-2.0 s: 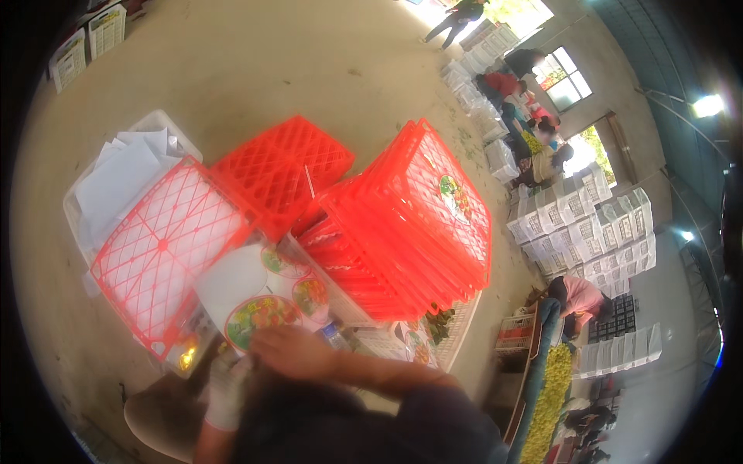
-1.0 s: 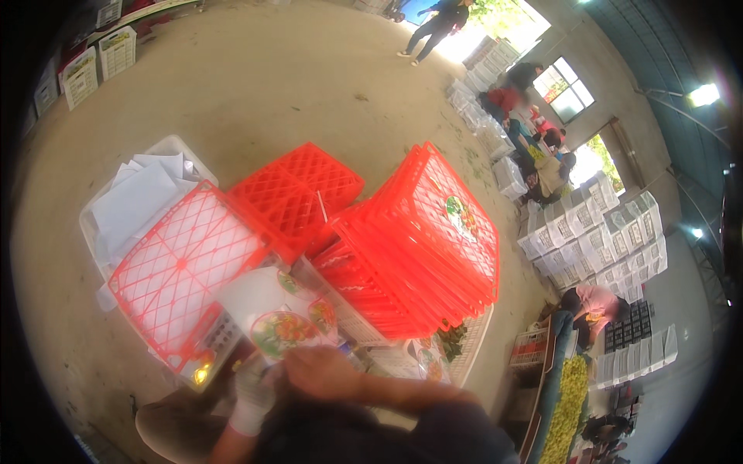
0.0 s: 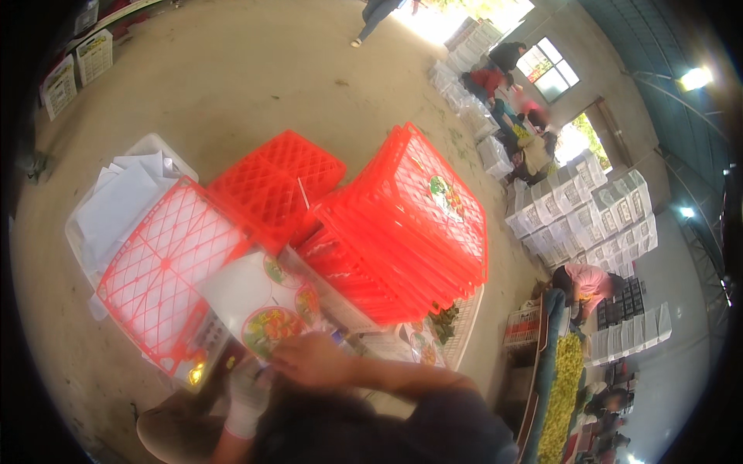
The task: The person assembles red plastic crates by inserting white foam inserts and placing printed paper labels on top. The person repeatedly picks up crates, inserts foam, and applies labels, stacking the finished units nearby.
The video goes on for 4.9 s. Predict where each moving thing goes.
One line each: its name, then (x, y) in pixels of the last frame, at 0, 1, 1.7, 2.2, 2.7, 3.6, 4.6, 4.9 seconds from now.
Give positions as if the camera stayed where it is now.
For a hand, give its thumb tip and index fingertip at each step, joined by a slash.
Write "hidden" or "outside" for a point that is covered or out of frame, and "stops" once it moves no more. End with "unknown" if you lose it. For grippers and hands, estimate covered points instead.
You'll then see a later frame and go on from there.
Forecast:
large sheet of oval fruit labels: (262, 302) (265, 304) (262, 300) (257, 312) (262, 327) (268, 332) (269, 327) (273, 326)
large oval fruit label: (274, 328) (277, 324) (271, 322) (275, 336) (290, 287) (243, 261) (249, 274) (208, 248)
left hand: (269, 369)/(274, 363) (274, 362)/(277, 348) (274, 358)/(277, 350) (262, 375)/(262, 365) (254, 392)/(257, 387) (264, 403)/(261, 398) (264, 397)/(266, 400) (271, 392)/(272, 386)
right hand: (280, 367)/(279, 356) (294, 363)/(284, 345) (286, 354)/(282, 345) (293, 318)/(292, 316) (312, 263)/(305, 263) (260, 250)/(255, 253) (264, 265)/(261, 268) (219, 241)/(220, 241)

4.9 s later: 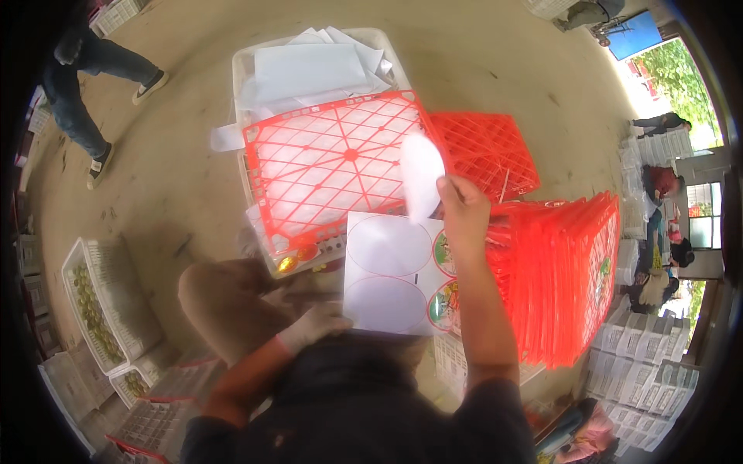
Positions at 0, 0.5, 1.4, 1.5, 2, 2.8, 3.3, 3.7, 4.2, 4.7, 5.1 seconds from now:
large sheet of oval fruit labels: (404, 276) (400, 279) (419, 295) (408, 294) (400, 299) (422, 302) (416, 299) stops
large oval fruit label: (421, 176) (355, 155) stops
sheet of small red stickers: (279, 249) (279, 249) (279, 249) (279, 249) (279, 249) (241, 223) (288, 193) (407, 216) (401, 223) (321, 249) (337, 235)
left hand: (350, 326)/(352, 320) (347, 332)/(347, 327) (327, 327)/(332, 324) (329, 327)/(333, 322) (307, 292)/(300, 286) (235, 203)/(234, 205) (254, 203)/(250, 190) (359, 263)/(369, 255) (352, 270)/(359, 270) (359, 271)/(366, 266) (347, 263)/(350, 257)
right hand: (440, 180)/(435, 178) (340, 178)/(346, 172) (379, 256)/(403, 223) (391, 281)/(412, 251) (394, 288)/(410, 260) (377, 291)/(384, 270) (386, 249)/(401, 216) (443, 217)/(437, 208) (442, 216)/(448, 199) (383, 288)/(389, 264) (373, 277)/(375, 265)

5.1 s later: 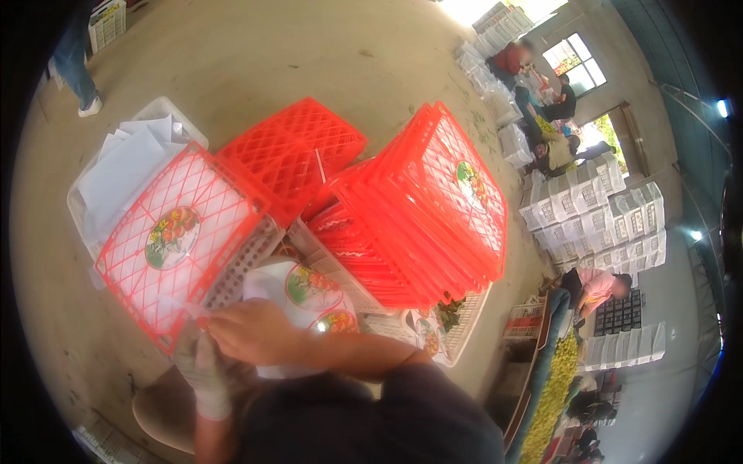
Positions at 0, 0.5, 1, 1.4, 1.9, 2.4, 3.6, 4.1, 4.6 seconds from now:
sheet of small red stickers: (192, 311) (190, 319) (202, 341) (194, 345) (206, 352) (198, 357) (207, 296) (222, 313) (227, 329)
small red oval sticker: hidden hidden (218, 205) (203, 197) stops
small red oval sticker: hidden hidden hidden hidden hidden hidden (191, 261) (203, 284) (215, 314)
small red oval sticker: hidden hidden hidden hidden hidden hidden (209, 285) (220, 309) (223, 330)
small red oval sticker: hidden hidden hidden hidden hidden hidden (223, 307) (233, 329) (229, 347)
left hand: (202, 333)/(204, 325) (207, 336)/(210, 329) (180, 383)/(179, 376) (177, 384)/(182, 384) (178, 364)/(187, 361) (171, 371)/(176, 361) (202, 326)/(194, 309) (207, 336)/(196, 309) (209, 344)/(203, 315)
right hand: (218, 334)/(209, 324) (222, 331)/(222, 325) (227, 199)/(228, 201) (215, 201)/(213, 199) (191, 226)/(203, 198) (193, 287)/(211, 320) (216, 271)/(214, 258) (215, 293)/(205, 277) (208, 306)/(208, 302)

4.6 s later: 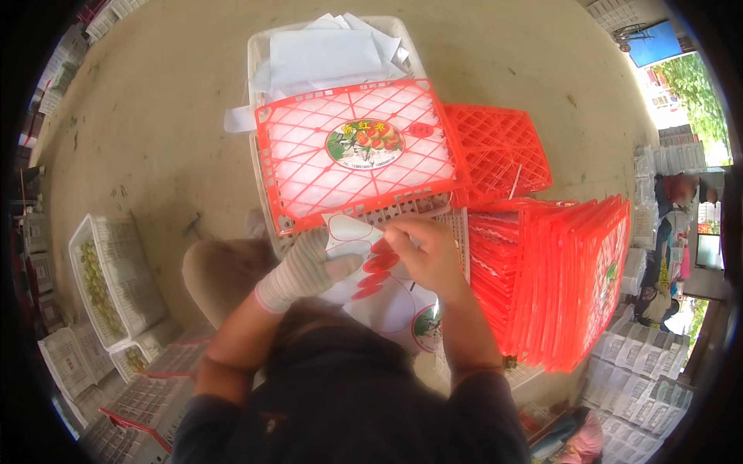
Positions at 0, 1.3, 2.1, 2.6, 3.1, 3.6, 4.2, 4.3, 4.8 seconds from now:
large oval fruit label: (365, 144) (365, 144) (370, 118) (598, 57) (604, 281) (615, 279) stops
sheet of small red stickers: (359, 255) (300, 294) (297, 291) (294, 289) (292, 290) (294, 290) (304, 289) stops
red plastic lattice lid: (361, 144) (361, 144) (364, 128) (571, 57) (599, 274) (613, 277) stops
small red oval sticker: (420, 130) (420, 130) (427, 106) hidden hidden hidden hidden hidden hidden
small red oval sticker: (384, 244) (309, 163) (300, 131) outside hidden hidden hidden hidden hidden
small red oval sticker: (381, 262) (314, 287) (312, 282) (308, 279) (307, 282) (309, 282) (318, 282) stops
small red oval sticker: (374, 280) (315, 306) (312, 301) (310, 297) (306, 302) (308, 300) (319, 299) stops
left hand: (355, 263)/(370, 236) (292, 300)/(299, 272) (294, 291)/(308, 271) (286, 291)/(296, 268) (280, 294)/(291, 274) (283, 292)/(292, 273) (299, 290)/(309, 271) (300, 290)/(313, 270) (296, 292)/(306, 270)
right hand: (387, 233)/(385, 228) (288, 197)/(300, 161) (396, 160)/(386, 141) (628, 157)/(634, 119) (582, 320)/(597, 300) (493, 208)/(495, 189) (485, 189)/(483, 169) (486, 189)/(484, 168) (489, 182)/(489, 162)

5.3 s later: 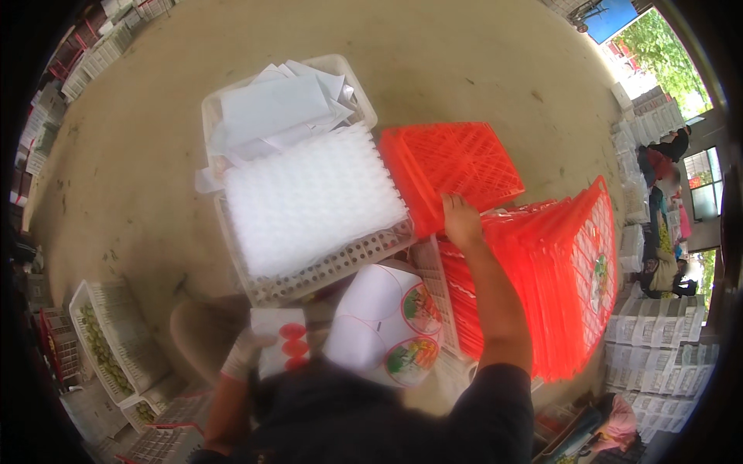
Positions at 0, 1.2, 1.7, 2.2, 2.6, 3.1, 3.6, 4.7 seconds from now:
sheet of small red stickers: (281, 341) (277, 342) (272, 346) (302, 283) (298, 290) (301, 310) (291, 300) (285, 275)
red plastic lattice lid: (457, 166) (310, 185) (312, 190) stops
small red oval sticker: (291, 331) (298, 335) (290, 336) (329, 269) (330, 271) (331, 301) (342, 255) (362, 171)
small red oval sticker: (295, 347) (293, 352) (292, 353) (328, 296) (325, 300) (331, 327) (315, 308) (309, 269)
left hand: (277, 340)/(290, 320) (277, 343)/(282, 326) (269, 348)/(269, 318) (301, 300)/(300, 274) (303, 302)/(306, 279) (307, 306)/(311, 288) (297, 313)/(301, 278) (284, 299)/(288, 271)
right hand: (450, 213)/(447, 195) (265, 276)/(258, 259) (264, 290)/(267, 269) (338, 263)/(332, 260) (331, 280)/(334, 264) (326, 295)/(326, 289) (346, 240)/(345, 244) (324, 278)/(328, 263)

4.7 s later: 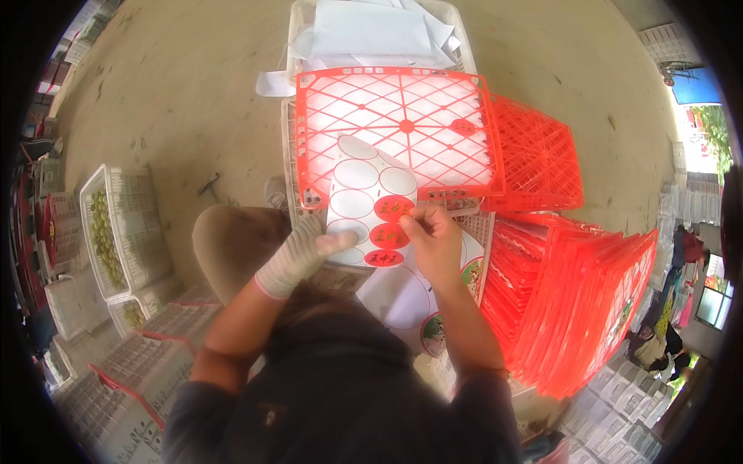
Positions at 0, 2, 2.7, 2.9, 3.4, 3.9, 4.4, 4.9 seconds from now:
large sheet of oval fruit labels: (416, 290) (416, 290) (416, 290) (426, 285) (427, 286) (429, 288) (402, 171) (324, 154)
sheet of small red stickers: (370, 206) (282, 244) (298, 203) (294, 184) (303, 192) (303, 192) hidden hidden
small red oval sticker: (394, 208) (338, 131) (341, 127) (341, 127) (341, 127) (341, 127) hidden hidden
left hand: (357, 233)/(365, 202) (288, 255)/(292, 238) (315, 226)/(295, 225) (311, 215)/(277, 202) (341, 268)/(336, 249) (381, 286)/(384, 258) (345, 303)/(363, 228) (315, 226)/(292, 193)
right hand: (399, 221)/(407, 206) (335, 157)/(339, 141) (431, 214)/(433, 202) (466, 241)/(470, 230) (483, 266)/(490, 248) (475, 288)/(478, 268) (490, 206)/(483, 196) (370, 233)/(385, 208)

